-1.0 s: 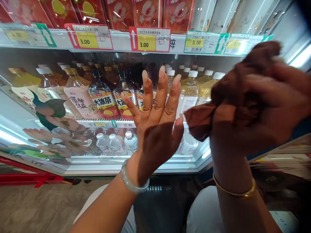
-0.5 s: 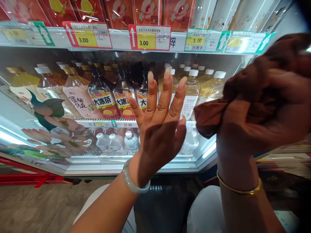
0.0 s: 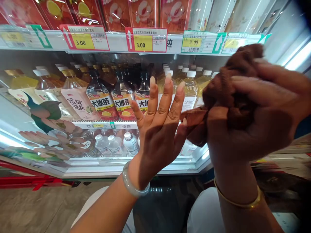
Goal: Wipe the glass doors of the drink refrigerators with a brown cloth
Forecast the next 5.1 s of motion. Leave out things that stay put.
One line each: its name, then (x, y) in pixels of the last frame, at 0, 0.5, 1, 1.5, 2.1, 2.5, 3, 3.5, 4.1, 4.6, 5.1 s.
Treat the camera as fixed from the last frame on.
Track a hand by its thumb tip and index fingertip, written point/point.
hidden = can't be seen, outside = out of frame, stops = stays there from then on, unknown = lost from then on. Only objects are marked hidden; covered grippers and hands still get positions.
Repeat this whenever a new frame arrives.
brown cloth: (228, 91) (211, 95) (207, 93) (204, 91) (180, 100) (195, 92) (184, 92) (176, 92) (163, 98) (163, 93) (161, 95)
left hand: (184, 122)/(187, 87) (175, 117)/(172, 75) unknown
right hand: (214, 107)/(220, 80) (198, 107)/(204, 86) unknown

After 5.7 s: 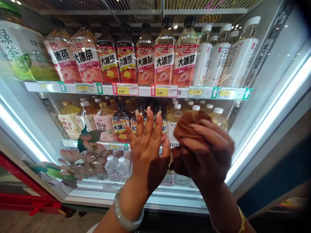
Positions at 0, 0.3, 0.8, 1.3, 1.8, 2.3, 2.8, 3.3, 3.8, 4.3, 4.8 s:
brown cloth: (189, 131) (185, 131) (178, 131) (160, 133) (166, 129) (153, 134) (141, 138) (146, 137) (155, 136) (160, 135) (167, 129)
left hand: (162, 139)/(158, 115) (163, 140)/(160, 117) (157, 142)/(155, 120) (145, 142)/(140, 121) (146, 142)/(142, 121) (137, 146)/(133, 125) (132, 146)/(125, 123) (140, 147)/(134, 124) (149, 147)/(143, 123) (153, 149)/(149, 126) (154, 148)/(152, 125)
right hand: (185, 143)/(182, 141) (182, 144)/(179, 142) (176, 145)/(173, 144) (159, 148)/(155, 146) (164, 147)/(159, 144) (148, 151)/(146, 149) (142, 154)/(137, 152) (146, 155)/(140, 151) (154, 152)/(150, 150) (158, 151)/(153, 150) (164, 147)/(162, 145)

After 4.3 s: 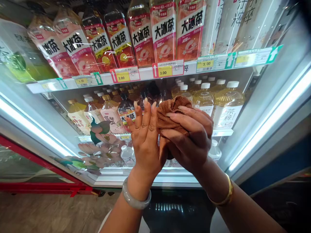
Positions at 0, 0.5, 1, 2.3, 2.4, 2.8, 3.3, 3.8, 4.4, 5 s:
brown cloth: (170, 116) (177, 108) (183, 108) (256, 100) (238, 101) (254, 93) (280, 87) (289, 51) outside hidden
left hand: (164, 132)/(157, 106) (165, 131)/(160, 106) (170, 126)/(169, 98) (196, 124)/(198, 92) (197, 124)/(200, 91) (198, 126)/(207, 96) (206, 113)/(228, 74) (225, 95)/(261, 30) unknown
right hand: (170, 133)/(165, 132) (177, 128)/(174, 126) (181, 126)/(179, 125) (253, 105)/(254, 93) (231, 113)/(231, 103) (246, 105)/(251, 93) (268, 95)/(279, 83) (290, 63)/(304, 42) (276, 15)/(263, 5) unknown

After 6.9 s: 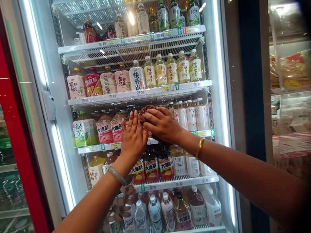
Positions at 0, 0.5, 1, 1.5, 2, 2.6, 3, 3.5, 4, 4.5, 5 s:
brown cloth: (147, 114) (141, 113) (137, 109) (129, 113) (130, 114) (162, 124) (188, 119) (207, 116) (215, 113) (224, 113) (235, 119)
left hand: (145, 131)/(141, 114) (139, 128)/(133, 112) (136, 126)/(130, 109) (128, 129)/(124, 112) (130, 131)/(124, 115) (155, 134)/(152, 117) (182, 132)/(180, 114) (198, 128)/(199, 109) (207, 126)/(208, 106) (216, 127)/(215, 107) (220, 129)/(221, 110)
right hand: (147, 126)/(143, 123) (141, 124)/(138, 122) (137, 121)/(134, 119) (126, 126)/(125, 124) (130, 127)/(128, 125) (166, 134)/(162, 132) (186, 129)/(182, 128) (204, 125)/(200, 122) (213, 120)/(208, 119) (222, 118)/(217, 117) (234, 118)/(228, 115)

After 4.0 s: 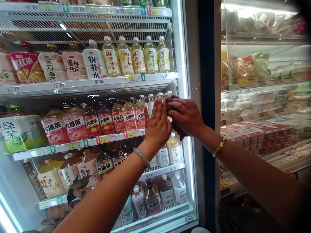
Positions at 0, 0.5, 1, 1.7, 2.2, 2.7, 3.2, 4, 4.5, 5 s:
brown cloth: (173, 107) (182, 107) (191, 112) (190, 134) (189, 136) (191, 136) (193, 139) (188, 150) (194, 155) (198, 160)
left hand: (167, 120)/(167, 100) (176, 121)/(174, 101) (180, 122)/(179, 104) (182, 135)/(184, 117) (183, 139)/(184, 122) (184, 144)/(185, 127) (186, 152)/(186, 136) (182, 162)/(180, 149) (185, 166)/(183, 151) (185, 168)/(183, 153)
right hand: (172, 114)/(167, 113) (180, 112)/(176, 111) (191, 111)/(187, 109) (190, 133)/(187, 131) (187, 140)/(184, 138) (191, 141)/(187, 139) (193, 143)/(190, 142) (188, 157)/(186, 155) (194, 157)/(191, 156) (199, 160)/(196, 158)

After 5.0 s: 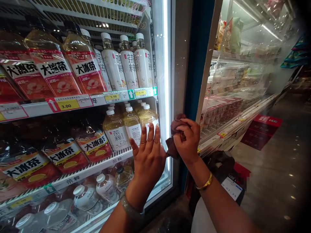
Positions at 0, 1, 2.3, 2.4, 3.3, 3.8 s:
brown cloth: (176, 133) (175, 139) (173, 141) (168, 144) (173, 144) (174, 147)
left hand: (160, 145)/(158, 127) (164, 153)/(162, 135) (160, 153)/(158, 133) (156, 159)/(156, 138) (155, 164)/(154, 145) (158, 165)/(158, 146)
right hand: (177, 133)/(175, 131) (177, 141)/(174, 140) (166, 145)/(171, 136) (162, 151)/(166, 142) (166, 148)/(170, 142) (168, 150)/(170, 144)

